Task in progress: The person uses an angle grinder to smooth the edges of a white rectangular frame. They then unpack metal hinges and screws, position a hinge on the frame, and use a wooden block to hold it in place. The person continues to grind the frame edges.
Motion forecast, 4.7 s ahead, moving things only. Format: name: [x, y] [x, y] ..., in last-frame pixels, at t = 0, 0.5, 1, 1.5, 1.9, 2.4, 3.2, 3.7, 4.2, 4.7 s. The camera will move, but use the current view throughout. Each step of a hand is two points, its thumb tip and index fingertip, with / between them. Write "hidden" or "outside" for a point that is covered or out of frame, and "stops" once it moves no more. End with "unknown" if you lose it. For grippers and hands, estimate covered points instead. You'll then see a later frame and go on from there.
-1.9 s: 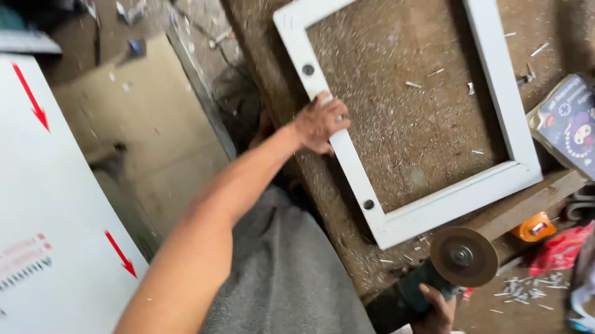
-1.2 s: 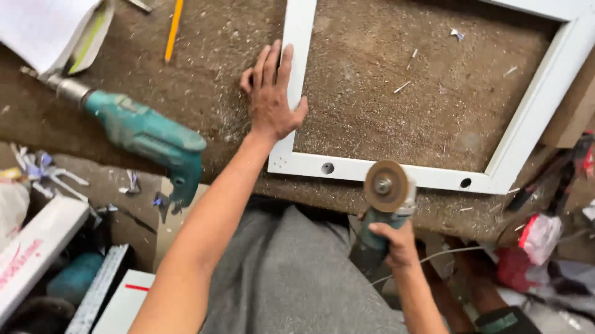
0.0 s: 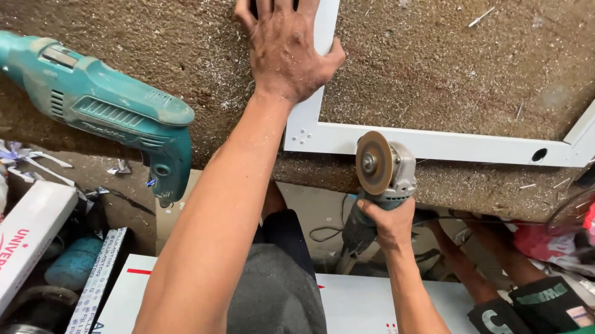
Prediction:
angle grinder: [377, 198] [376, 197] [376, 195] [375, 194] [376, 193] [377, 196] [386, 195] stops
right hand: [361, 200]/[375, 182] [359, 201]/[373, 185] [358, 200]/[373, 181] [358, 200]/[372, 184] [358, 200]/[372, 182] [360, 206]/[388, 166] [368, 200]/[376, 186] stops

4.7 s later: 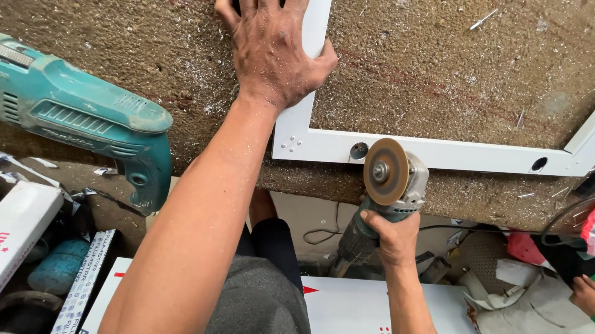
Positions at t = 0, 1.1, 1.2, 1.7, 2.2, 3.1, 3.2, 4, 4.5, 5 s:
angle grinder: [384, 204] [385, 205] [385, 204] [444, 225] [469, 155] [450, 137] [445, 141] [447, 142] [448, 139] [444, 144]
white rectangular aluminium frame: [454, 56] [454, 56] [454, 56] [454, 56] [432, 43] [430, 53] stops
left hand: [326, 38]/outside [325, 38]/outside [325, 38]/outside [335, 38]/outside outside [281, 138]/[276, 142] [281, 138]/[275, 142] [281, 136]/[272, 137] [286, 133]/[274, 138] [279, 138]/[272, 140]
right hand: [365, 211]/[372, 199] [365, 212]/[374, 199] [365, 213]/[377, 197] [430, 239]/[441, 193] [463, 181]/[447, 149] [448, 165]/[438, 121] [442, 171]/[429, 120] [443, 171]/[430, 118] [447, 168]/[435, 120] [438, 174]/[429, 120]

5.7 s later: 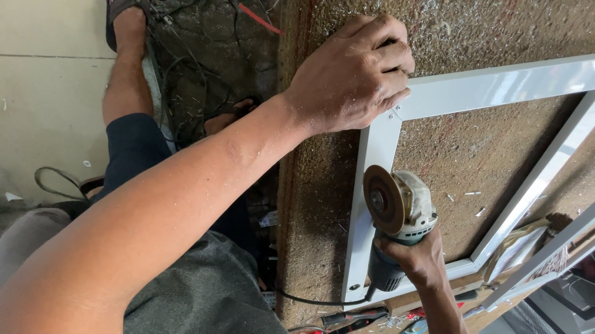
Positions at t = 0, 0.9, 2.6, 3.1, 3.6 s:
angle grinder: [396, 228] [404, 240] hidden hidden hidden
left hand: [412, 85]/[397, 83] [415, 87]/[410, 79] [352, 186]/[391, 186] [334, 171]/[347, 161] [338, 178]/[359, 174]
right hand: [380, 242]/[392, 206] [394, 261]/[395, 223] [357, 318]/[354, 313] unknown

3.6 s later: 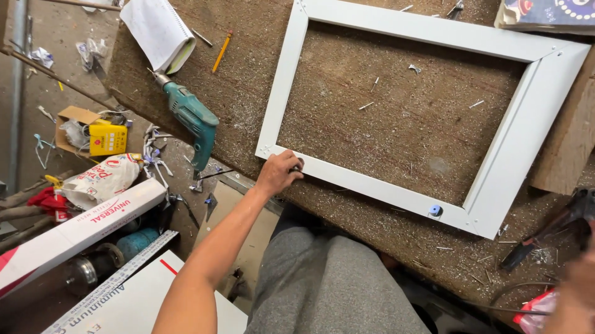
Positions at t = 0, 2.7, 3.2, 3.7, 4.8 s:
left hand: [301, 176]/[298, 167] [282, 137]/[270, 110] [279, 131]/[269, 105] [279, 132]/[269, 105] [417, 212]/[418, 207]

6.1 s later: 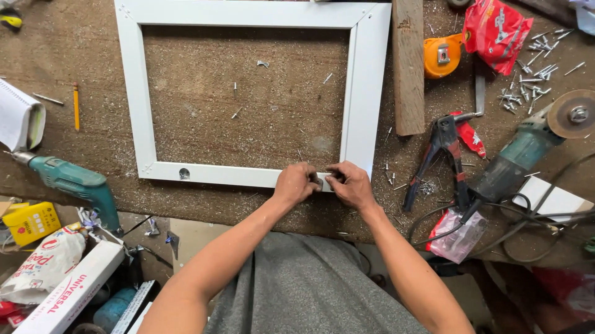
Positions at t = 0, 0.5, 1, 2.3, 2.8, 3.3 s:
right hand: [328, 178]/[326, 167] [326, 176]/[327, 166] [325, 177]/[328, 166] outside unknown

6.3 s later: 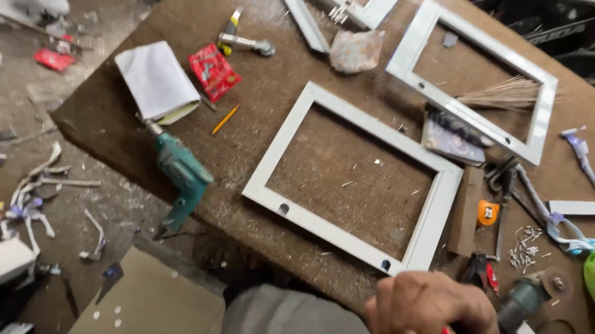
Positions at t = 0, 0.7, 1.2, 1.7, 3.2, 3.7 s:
red and clear plastic hinge packet: [448, 330] [226, 277] [221, 300] [179, 272] hidden hidden
metal cabinet hinge: hidden hidden hidden [312, 227] [396, 225] [403, 243]
metal cabinet hinge: hidden hidden hidden [319, 206] [324, 179] [324, 179]
left hand: [373, 321]/[404, 288] [148, 307]/[161, 270] [194, 287]/[191, 264] [148, 284]/[150, 264] [381, 237]/[386, 231] [371, 212]/[360, 205]
right hand: [439, 330]/outside [209, 245]/[203, 239] [188, 281]/[190, 296] [327, 202]/[309, 205] [393, 225]/[390, 222] [404, 253]/[402, 238]

